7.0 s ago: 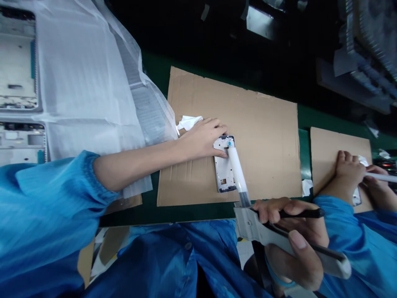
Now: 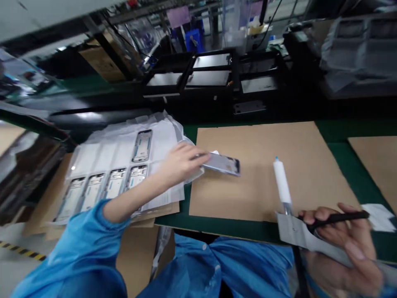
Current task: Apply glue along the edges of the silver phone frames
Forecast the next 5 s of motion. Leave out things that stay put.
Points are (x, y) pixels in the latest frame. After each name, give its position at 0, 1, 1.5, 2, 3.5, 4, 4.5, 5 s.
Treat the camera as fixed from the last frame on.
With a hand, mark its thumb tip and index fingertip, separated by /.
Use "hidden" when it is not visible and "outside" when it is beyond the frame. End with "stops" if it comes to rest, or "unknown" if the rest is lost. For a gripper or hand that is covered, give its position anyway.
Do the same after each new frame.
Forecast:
glue gun with white tube: (294, 231) (274, 232) (271, 227) hidden (261, 226) stops
silver phone frame: (220, 164) (254, 185) stops
left hand: (198, 160)/(206, 158) (247, 178)/(239, 163) (247, 178)/(241, 163) (247, 178)/(241, 163) (246, 177)/(243, 163) (245, 178)/(246, 167) stops
right hand: (352, 242)/(341, 211) (310, 242)/(305, 218) (305, 231)/(302, 216) unknown

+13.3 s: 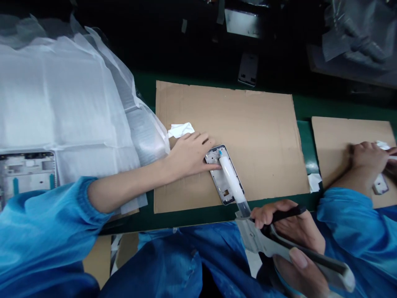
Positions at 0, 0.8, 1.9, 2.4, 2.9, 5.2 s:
glue gun with white tube: hidden (254, 237) hidden hidden (245, 246) (252, 245)

